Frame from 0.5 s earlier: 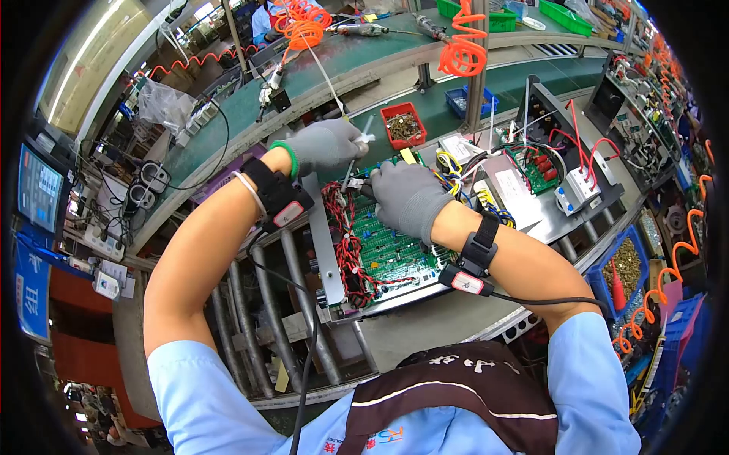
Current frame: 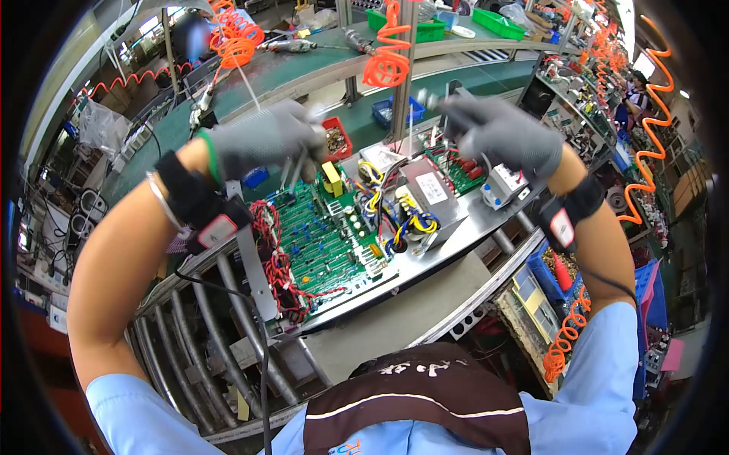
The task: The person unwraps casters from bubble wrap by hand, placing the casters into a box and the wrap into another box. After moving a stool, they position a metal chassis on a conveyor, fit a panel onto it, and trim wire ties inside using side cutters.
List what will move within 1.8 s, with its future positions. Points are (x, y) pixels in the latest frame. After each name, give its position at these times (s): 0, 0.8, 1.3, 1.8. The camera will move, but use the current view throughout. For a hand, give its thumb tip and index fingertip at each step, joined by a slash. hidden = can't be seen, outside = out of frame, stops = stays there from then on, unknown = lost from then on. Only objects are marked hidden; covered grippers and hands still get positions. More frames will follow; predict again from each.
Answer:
black-handled side cutters: (441, 106) (420, 176) (443, 151) (480, 135)
bunch of white wire tie offcuts: (316, 133) (382, 131) (414, 136) (424, 100)
left hand: (323, 136)/(316, 155) (378, 148)/(361, 151) (391, 137)/(393, 134) (432, 119)/(422, 110)
right hand: (465, 152)/(442, 129) (443, 197)/(422, 168) (466, 162)/(445, 141) (495, 148)/(487, 130)

